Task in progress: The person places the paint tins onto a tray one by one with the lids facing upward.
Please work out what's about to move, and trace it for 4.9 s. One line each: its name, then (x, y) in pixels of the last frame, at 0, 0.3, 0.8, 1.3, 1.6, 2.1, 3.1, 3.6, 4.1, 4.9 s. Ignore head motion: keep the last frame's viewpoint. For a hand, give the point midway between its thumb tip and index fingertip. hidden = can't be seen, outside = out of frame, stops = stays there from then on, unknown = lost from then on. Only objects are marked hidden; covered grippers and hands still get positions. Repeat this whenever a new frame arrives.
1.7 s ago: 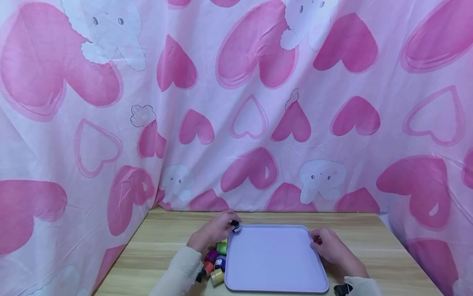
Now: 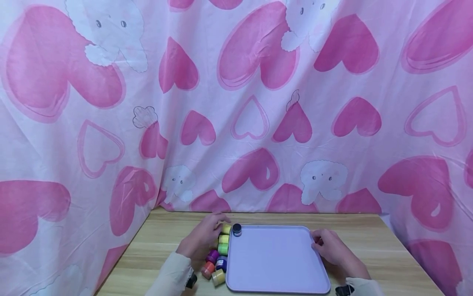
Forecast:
yellow paint tin: (226, 229) (226, 229) (226, 229) (227, 228) (228, 227) (228, 226) (240, 219) (244, 222) (246, 226) (247, 229)
left hand: (227, 226) (225, 227) (226, 228) (226, 227) (227, 226) (229, 224) (242, 220) (246, 223) (249, 227) (249, 231)

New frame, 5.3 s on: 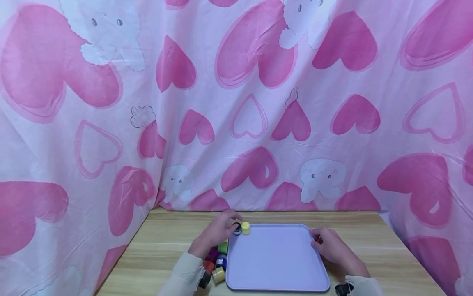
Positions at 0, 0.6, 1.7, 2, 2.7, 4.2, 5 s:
blue paint tin: hidden hidden (212, 229) (212, 228) (217, 222) (250, 218) (255, 225)
left hand: (240, 225) (225, 227) (214, 229) (213, 231) (217, 223) (251, 220) (258, 226)

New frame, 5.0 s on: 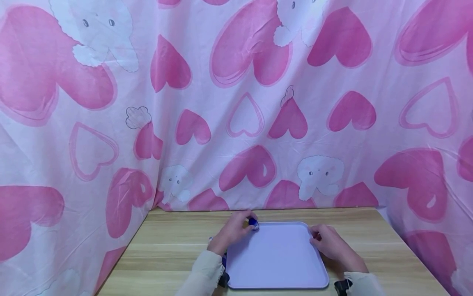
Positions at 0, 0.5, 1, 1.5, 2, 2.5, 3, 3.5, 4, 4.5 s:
yellow paint tin: (222, 238) (222, 238) (222, 238) (222, 238) (222, 238) (222, 238) (222, 237) (224, 233) (229, 228) (239, 222)
left hand: (256, 225) (258, 229) (258, 229) (242, 230) (229, 232) (222, 238) (223, 238) (224, 232) (230, 226) (242, 221)

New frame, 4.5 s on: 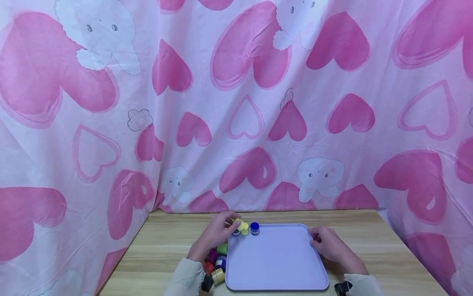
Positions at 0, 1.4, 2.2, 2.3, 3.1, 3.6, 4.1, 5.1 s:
yellow paint tin: (239, 224) (263, 223) (264, 227) stops
left hand: (242, 222) (266, 223) (269, 228) (269, 229) (268, 227) (253, 223) (237, 226) (214, 241)

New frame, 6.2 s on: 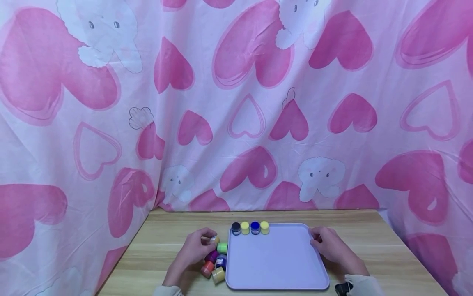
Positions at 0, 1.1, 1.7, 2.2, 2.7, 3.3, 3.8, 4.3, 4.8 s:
ochre paint tin: (214, 240) (217, 236) (228, 233) (234, 236) stops
left hand: (217, 242) (219, 235) (231, 231) (237, 237) (237, 236) (237, 236) (231, 239) (221, 241) (220, 249)

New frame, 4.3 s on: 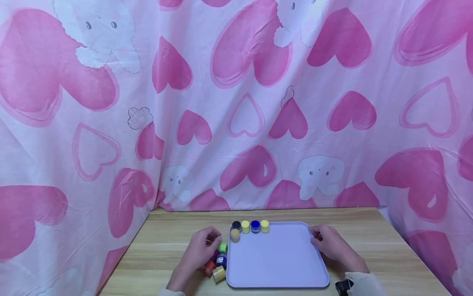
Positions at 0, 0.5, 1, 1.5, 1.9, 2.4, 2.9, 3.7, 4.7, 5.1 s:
light green paint tin: (223, 247) (223, 247) (222, 246) (223, 245) (224, 244) (226, 243) (229, 238) (244, 231) stops
left hand: (221, 240) (220, 248) (220, 248) (222, 247) (223, 245) (226, 239) (230, 231) (245, 227) (249, 235) (248, 236)

